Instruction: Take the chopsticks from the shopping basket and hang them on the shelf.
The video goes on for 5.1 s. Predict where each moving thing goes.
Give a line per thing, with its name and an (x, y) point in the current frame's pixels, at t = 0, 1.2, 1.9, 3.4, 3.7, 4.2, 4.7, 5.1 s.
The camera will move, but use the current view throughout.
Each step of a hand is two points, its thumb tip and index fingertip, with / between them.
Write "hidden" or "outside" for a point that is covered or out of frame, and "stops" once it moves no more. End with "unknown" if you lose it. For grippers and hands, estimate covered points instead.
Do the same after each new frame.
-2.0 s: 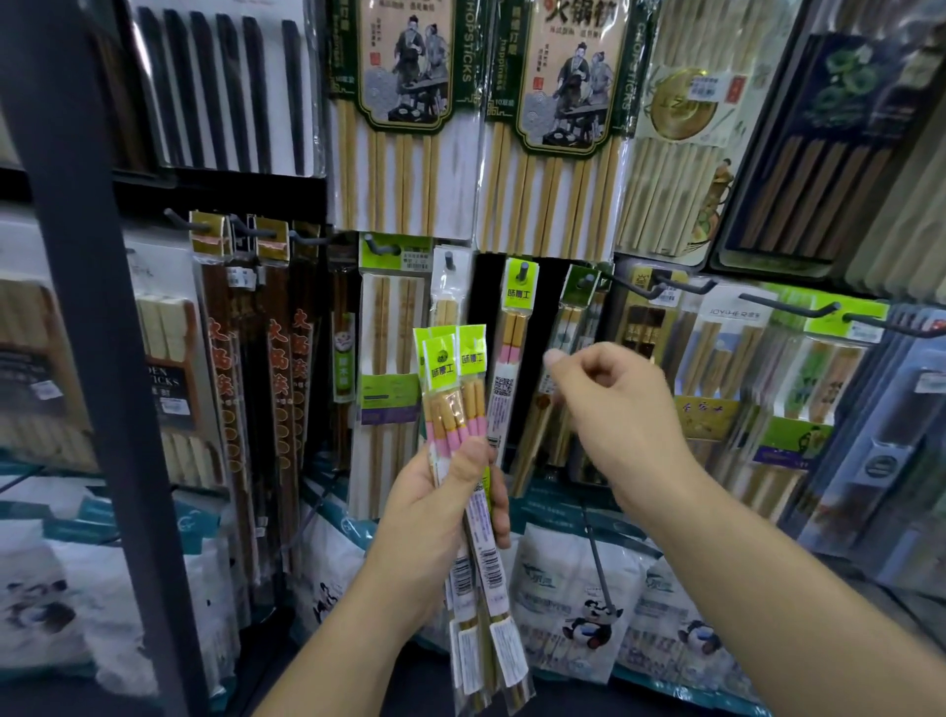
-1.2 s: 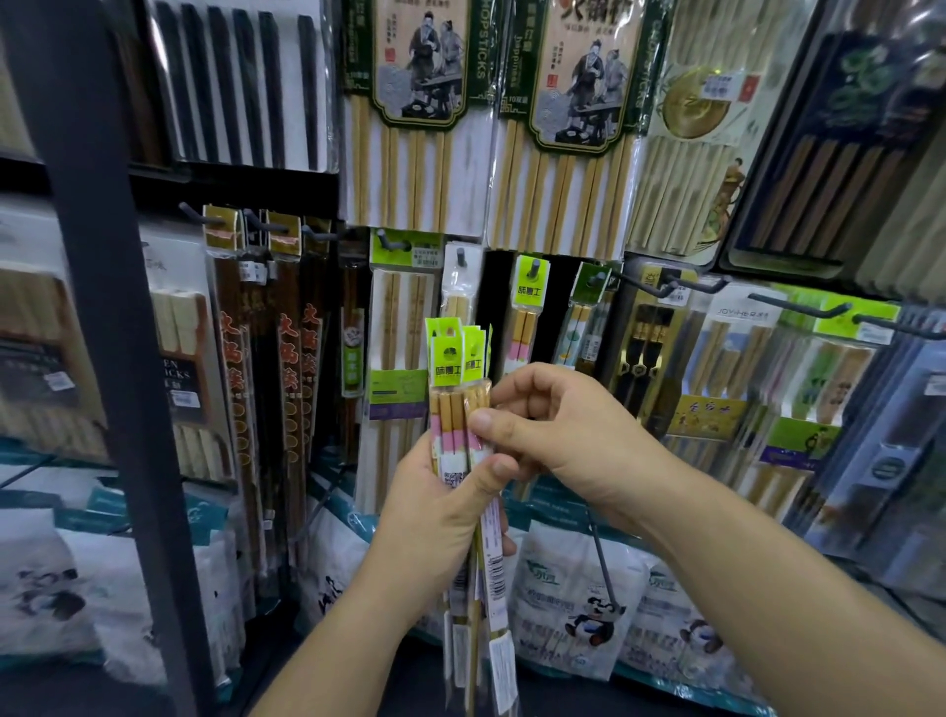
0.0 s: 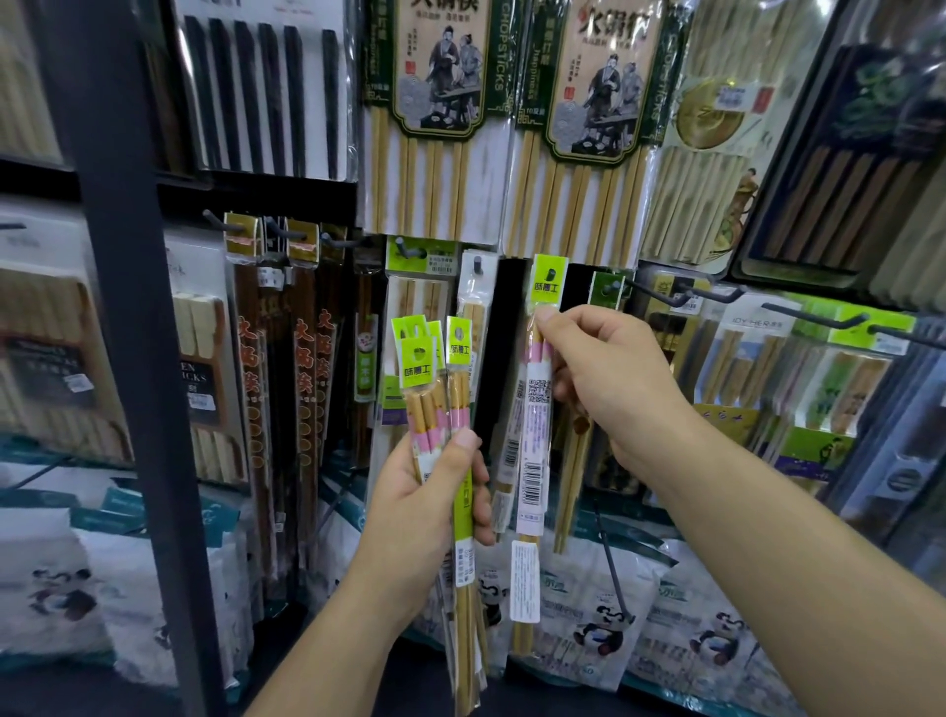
lime-topped chopstick pack: (463, 510) (490, 489) (523, 448) hidden hidden hidden hidden hidden
lime-topped chopstick pack: (442, 510) (451, 512) (445, 529) (531, 451) (518, 414) (521, 412) hidden hidden
lime-topped chopstick pack: hidden hidden hidden (438, 500) (451, 508) (474, 514) (504, 463) (533, 441)
left hand: (471, 436)/(476, 452) (483, 437)/(491, 441) (439, 418)/(474, 450) (476, 429)/(463, 462) (450, 430)/(478, 454) (493, 443)/(501, 442) (460, 432)/(485, 461) (462, 435)/(486, 456)
right hand: (543, 306)/(544, 357) (520, 345)/(517, 376) (558, 305)/(549, 351) (560, 295)/(554, 339) (561, 301)/(564, 342) (479, 371)/(485, 394) (544, 310)/(534, 342) (567, 289)/(555, 339)

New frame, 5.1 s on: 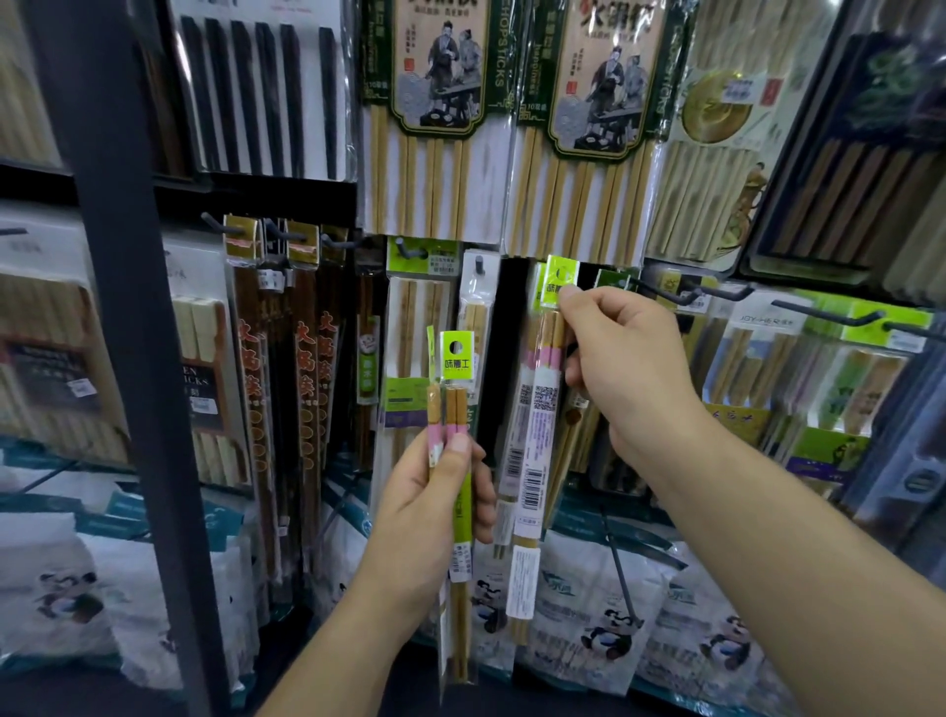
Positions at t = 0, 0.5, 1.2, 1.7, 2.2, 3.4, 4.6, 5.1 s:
lime-topped chopstick pack: (538, 444) (550, 438) (529, 426) hidden hidden hidden hidden hidden
lime-topped chopstick pack: (461, 506) (458, 505) (494, 481) (533, 450) (521, 418) hidden hidden hidden
lime-topped chopstick pack: (439, 506) (436, 508) (448, 510) (444, 518) (461, 512) (530, 406) (531, 396) (496, 391)
left hand: (465, 438)/(489, 460) (466, 440)/(486, 458) (474, 443)/(512, 450) (449, 428)/(468, 464) (480, 433)/(505, 459) (525, 407)/(510, 393) (541, 322)/(526, 310) (561, 550)/(521, 487)
right hand: (571, 289)/(559, 339) (556, 297)/(555, 345) (521, 347)/(510, 372) (568, 300)/(563, 340) (544, 328)/(534, 366) (563, 317)/(562, 354) (535, 384)/(549, 345) (522, 693)/(522, 629)

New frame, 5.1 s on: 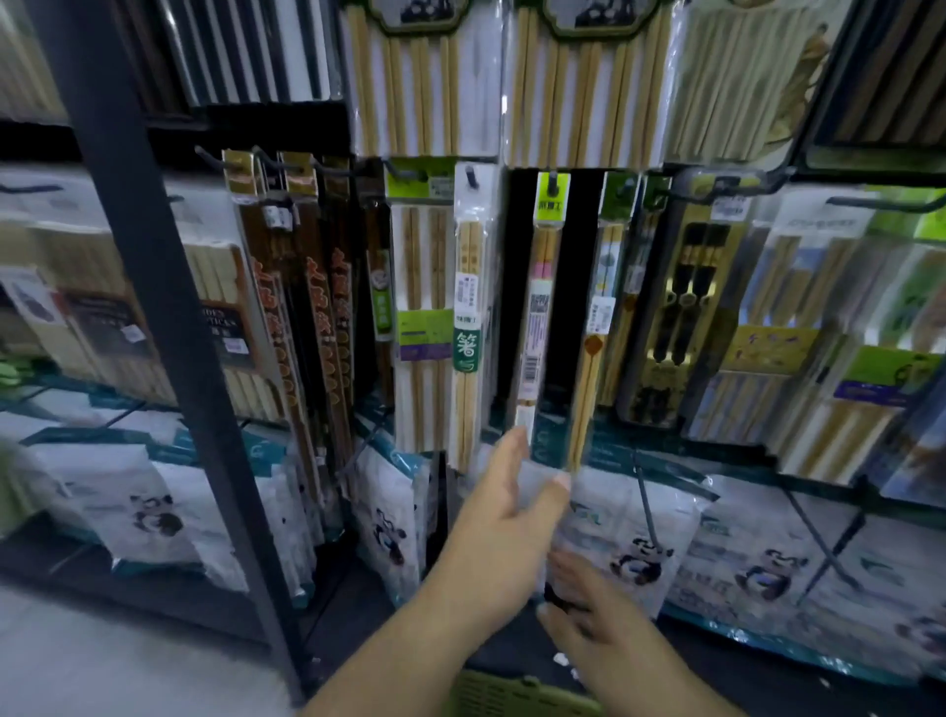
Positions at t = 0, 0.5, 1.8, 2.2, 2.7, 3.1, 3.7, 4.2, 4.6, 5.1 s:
lime-topped chopstick pack: hidden outside outside outside outside outside (524, 532) (523, 429) (517, 431) (549, 382)
lime-topped chopstick pack: hidden outside hidden hidden hidden hidden hidden hidden hidden (480, 409)
blue-patterned chopstick pack: hidden hidden hidden hidden outside outside (509, 491) (506, 392) (495, 394) (457, 383)
left hand: (565, 469)/(532, 413) outside outside outside outside (496, 682)/(504, 695) (559, 513)/(557, 503) (564, 388)/(559, 365) (542, 378)/(557, 375) (483, 347)/(503, 387)
right hand: (537, 604)/(539, 549) outside outside outside outside outside (527, 459)/(553, 467) (523, 344)/(542, 341) (516, 342)/(529, 343) (556, 227)/(539, 257)

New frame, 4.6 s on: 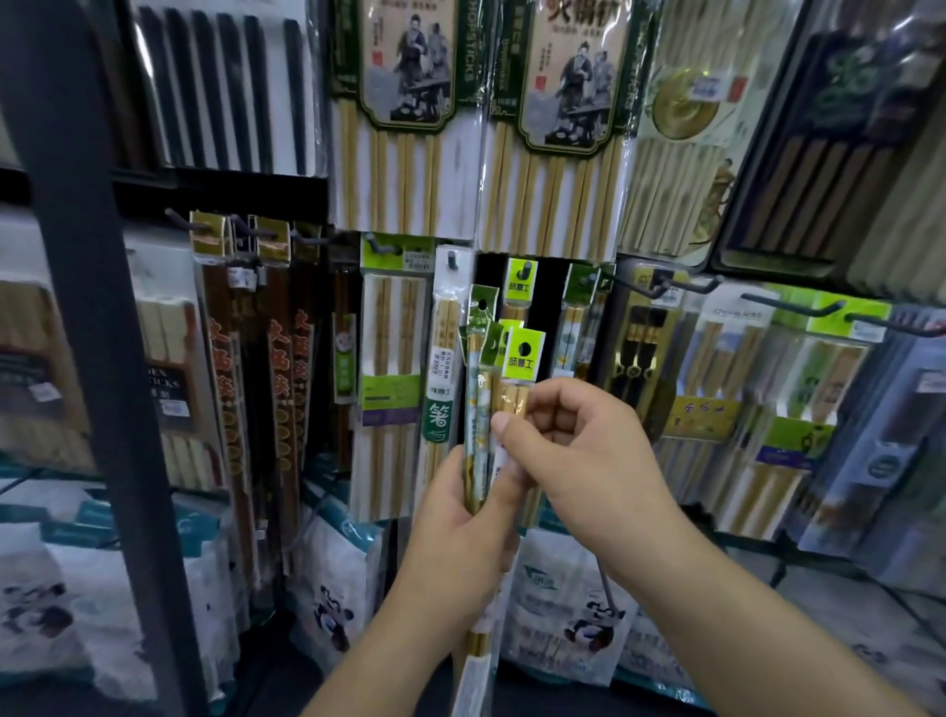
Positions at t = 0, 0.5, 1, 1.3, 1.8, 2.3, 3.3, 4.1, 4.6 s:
lime-topped chopstick pack: (498, 510) (526, 459) (519, 449) (505, 425) (501, 395) hidden hidden hidden hidden
lime-topped chopstick pack: hidden (454, 482) (452, 485) (447, 489) (466, 497) (473, 503) (503, 429) (506, 392) (506, 392)
dark green chopstick pack: hidden hidden hidden hidden (448, 498) (445, 504) (428, 488) (468, 488) (490, 492)
blue-patterned chopstick pack: (476, 473) (438, 461) (438, 457) (429, 461) (441, 462) (440, 468) (416, 459) (455, 463) (475, 470)
left hand: (527, 461)/(531, 450) (468, 428)/(479, 462) (470, 436)/(479, 467) (459, 432)/(474, 455) (490, 439)/(491, 457) (497, 444)/(496, 426) (442, 428)/(461, 449) (504, 446)/(507, 441) (481, 436)/(502, 473)
right hand: (494, 420)/(506, 420) (531, 315)/(515, 341) (533, 293)/(516, 339) (524, 306)/(518, 353) (488, 388)/(489, 390) (482, 399)/(484, 404) (516, 318)/(510, 362) (472, 410)/(494, 406) (502, 404)/(513, 413)

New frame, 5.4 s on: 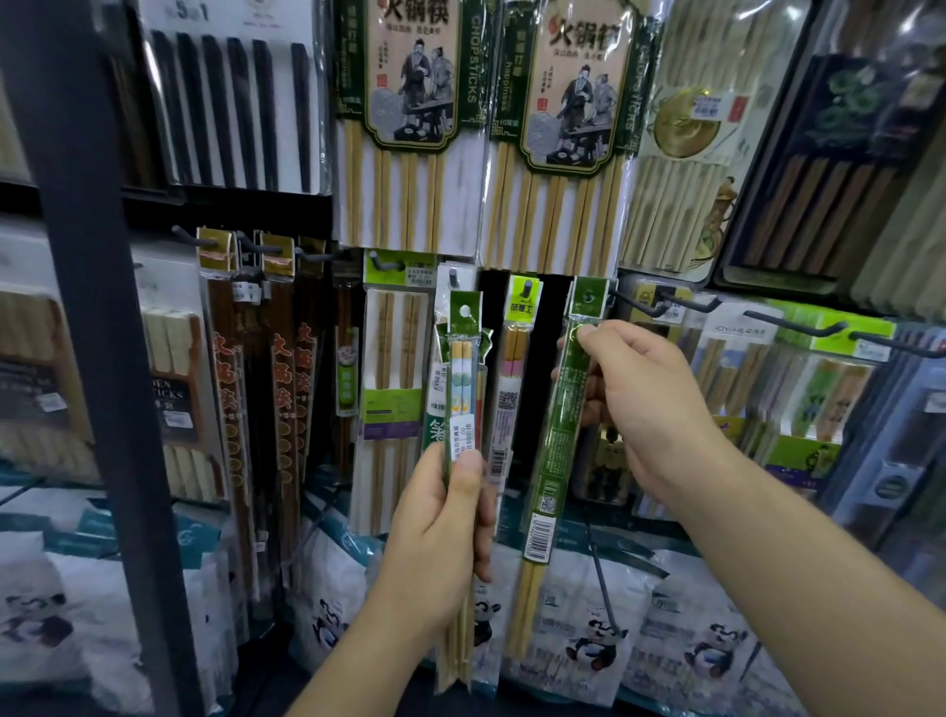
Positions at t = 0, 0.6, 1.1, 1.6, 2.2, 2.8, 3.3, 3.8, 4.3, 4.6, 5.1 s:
dark green chopstick pack: (554, 458) (564, 469) (557, 414) hidden hidden hidden hidden hidden hidden hidden hidden
red-banded chopstick pack: hidden hidden (499, 502) (567, 472) (573, 479) (563, 412) (563, 412) (563, 412) hidden hidden hidden
dark green chopstick pack: hidden hidden (466, 502) (471, 500) (474, 500) (522, 483) (579, 495) (568, 471) (566, 412) hidden hidden
blue-patterned chopstick pack: (460, 480) (466, 483) (483, 487) (480, 481) (488, 481) (498, 483) (478, 476) (485, 477) (515, 484) (553, 456) (568, 449)
left hand: (477, 456)/(492, 491) (483, 457)/(506, 476) (506, 457)/(513, 467) (497, 455)/(517, 461) (505, 454)/(518, 467) (518, 471)/(531, 451) (490, 456)/(512, 455) (501, 462)/(520, 458) (516, 473)/(537, 451) (548, 465)/(562, 429) (567, 472)/(570, 448)
right hand: (580, 325)/(570, 363) (596, 310)/(584, 349) (551, 364)/(560, 400) (588, 316)/(571, 360) (588, 317)/(592, 379) (536, 372)/(534, 405) (580, 309)/(568, 336) (591, 312)/(587, 369) (590, 346)/(570, 371) (595, 326)/(585, 353) (604, 308)/(597, 351)

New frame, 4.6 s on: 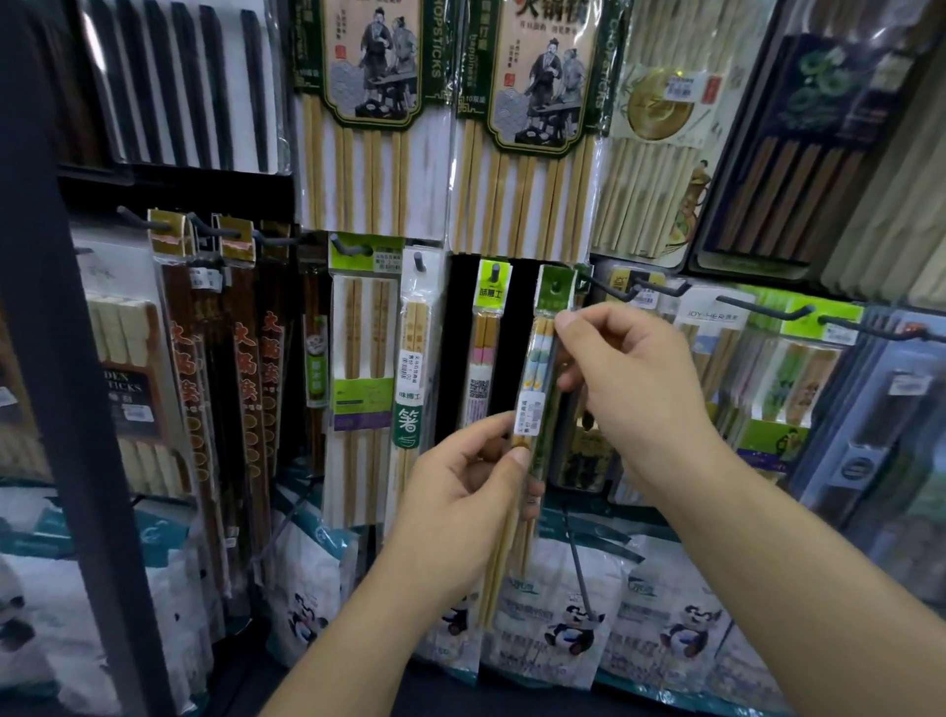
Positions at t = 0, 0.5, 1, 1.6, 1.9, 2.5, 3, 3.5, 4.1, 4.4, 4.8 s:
blue-patterned chopstick pack: (522, 444) (538, 437) (529, 425) (533, 401) (528, 391) (527, 389) (527, 389) hidden hidden hidden hidden
left hand: (518, 453)/(531, 416) (538, 460)/(540, 435) (537, 474)/(528, 422) (556, 364)/(515, 339) (540, 340)/(522, 338) (542, 470)/(494, 443) outside outside outside outside outside
right hand: (565, 311)/(554, 338) (575, 292)/(568, 337) (569, 303)/(564, 349) (532, 432)/(549, 369) (524, 433)/(538, 362) (560, 555)/(550, 504) outside outside outside outside outside

